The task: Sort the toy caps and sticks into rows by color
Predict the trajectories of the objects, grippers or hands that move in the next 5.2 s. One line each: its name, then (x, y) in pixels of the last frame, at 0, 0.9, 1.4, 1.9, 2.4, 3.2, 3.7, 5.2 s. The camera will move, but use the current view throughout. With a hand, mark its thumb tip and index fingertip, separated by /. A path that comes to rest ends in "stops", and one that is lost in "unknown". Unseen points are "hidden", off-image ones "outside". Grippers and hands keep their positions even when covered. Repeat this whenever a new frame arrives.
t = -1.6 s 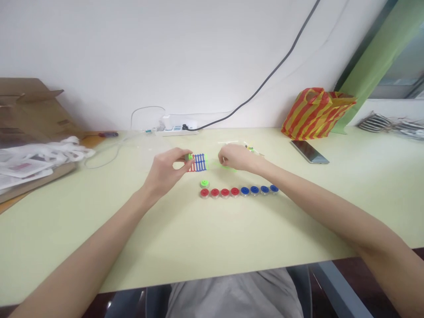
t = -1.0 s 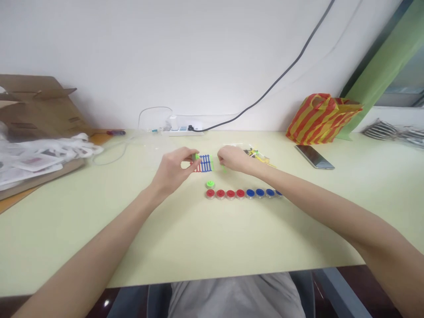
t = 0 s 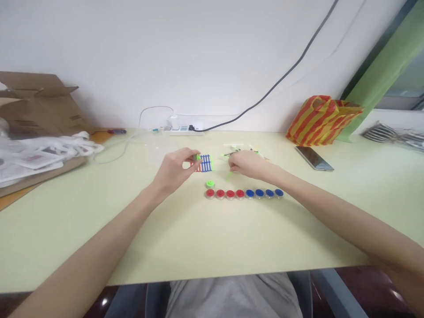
green round toy cap: (198, 157) (197, 157) (198, 156) (198, 156) (198, 156) (198, 157) (197, 157) (225, 183)
green toy stick: (226, 162) (215, 163) (215, 162) stops
left hand: (201, 161)/(202, 158) (201, 160)/(202, 157) (201, 161)/(202, 157) (201, 161)/(202, 157) (201, 161)/(202, 157) (200, 162)/(202, 157) (202, 162)/(202, 158) (209, 174)/(216, 173)
right hand: (234, 169)/(235, 171) (221, 161)/(218, 163) (219, 159)/(217, 160) (218, 159)/(216, 160) (218, 159)/(216, 160) (220, 159)/(218, 161) (222, 156)/(220, 159) (230, 179)/(231, 184)

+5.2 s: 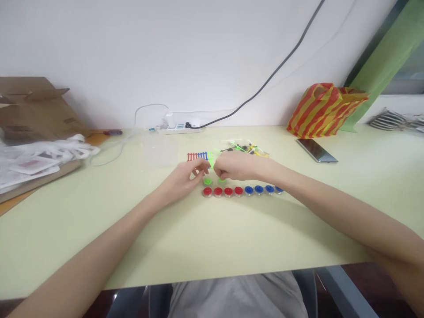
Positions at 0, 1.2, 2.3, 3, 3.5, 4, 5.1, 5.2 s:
white-backed round toy cap: hidden hidden hidden (223, 151) (201, 157) (204, 158) (230, 159) (229, 157)
green toy stick: hidden hidden hidden (220, 152) (196, 153) (206, 154) (225, 159) (224, 158)
left hand: (204, 173)/(212, 172) (209, 176)/(217, 174) (204, 171)/(211, 165) (202, 164)/(205, 165) (207, 159)/(205, 165) (208, 162)/(210, 165) (202, 158)/(204, 154) (202, 158)/(204, 154)
right hand: (228, 177)/(228, 182) (219, 175)/(218, 180) (237, 150)/(235, 153) (226, 156)/(219, 151) (202, 165)/(202, 161) (204, 166)/(206, 161) (228, 161)/(227, 161) (231, 158)/(229, 158)

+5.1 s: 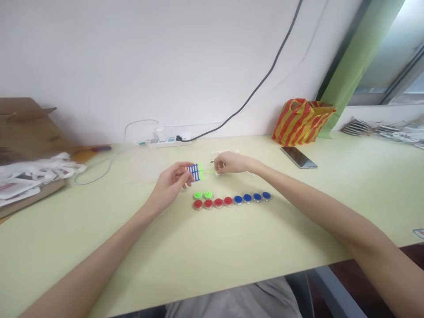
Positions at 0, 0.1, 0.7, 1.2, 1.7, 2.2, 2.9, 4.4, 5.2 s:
green round toy cap: hidden hidden hidden (232, 146) (193, 166) (190, 167) (191, 168) (185, 167) (186, 167)
green toy stick: hidden hidden (226, 158) (228, 147) (186, 165) (194, 168) (192, 165) (209, 165) (212, 165)
right hand: (219, 172)/(218, 171) (221, 169)/(220, 169) (230, 159)/(231, 160) (233, 147)/(232, 150) (196, 163)/(195, 168) (196, 164)/(197, 171) (190, 174)/(195, 172) (216, 165)/(215, 163) (221, 168)/(217, 169)

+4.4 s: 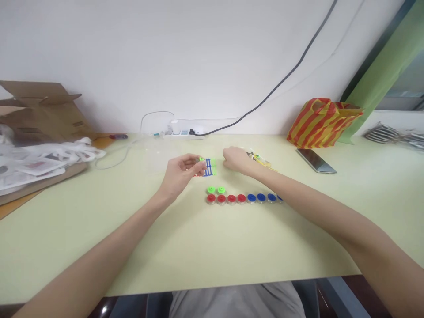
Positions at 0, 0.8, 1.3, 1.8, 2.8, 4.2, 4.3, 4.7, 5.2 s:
green toy stick: (221, 161) (224, 161) (218, 165) (218, 166) (218, 167) (218, 170) (218, 170) (219, 168) (219, 165)
right hand: (229, 162)/(227, 159) (233, 164)/(229, 165) (222, 164)/(219, 165) (221, 164)/(218, 165) (218, 162)/(215, 163) (216, 168)/(216, 167) (216, 168)/(216, 167) (218, 163)/(217, 163) (224, 164)/(222, 165)

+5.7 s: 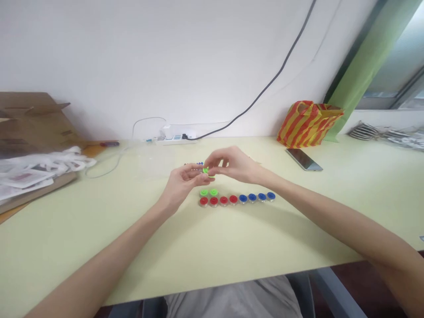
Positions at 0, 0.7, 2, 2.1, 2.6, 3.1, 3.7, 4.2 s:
green round toy cap: (206, 170) (225, 189) stops
left hand: (211, 174)/(208, 169) (201, 168)/(205, 174) stops
right hand: (210, 170)/(208, 170) (232, 183)/(233, 190) (254, 156)/(251, 157) (254, 155)/(250, 156) (253, 158)/(249, 156) (258, 152)/(255, 153) (259, 156)/(260, 160) (235, 162)/(237, 163)

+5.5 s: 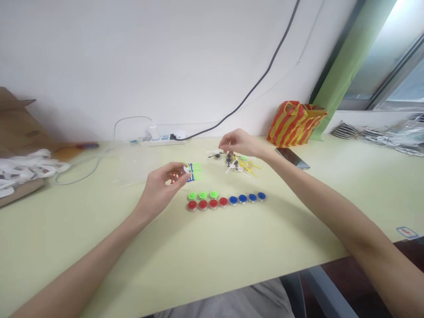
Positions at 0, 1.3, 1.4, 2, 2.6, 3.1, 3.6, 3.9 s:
green toy stick: hidden hidden hidden (200, 176) (200, 160) (207, 163) (214, 170) (210, 169)
left hand: (192, 175)/(188, 171) (191, 177)/(189, 172) (193, 176)/(189, 171) (199, 180)/(195, 175) (189, 173)/(187, 170) stops
right hand: (222, 150)/(221, 152) (240, 152)/(238, 153) (227, 151)/(226, 153) (189, 175)/(195, 173) (196, 166)/(202, 164) (218, 163)/(215, 164) (219, 172)/(216, 173) (216, 172)/(213, 173)

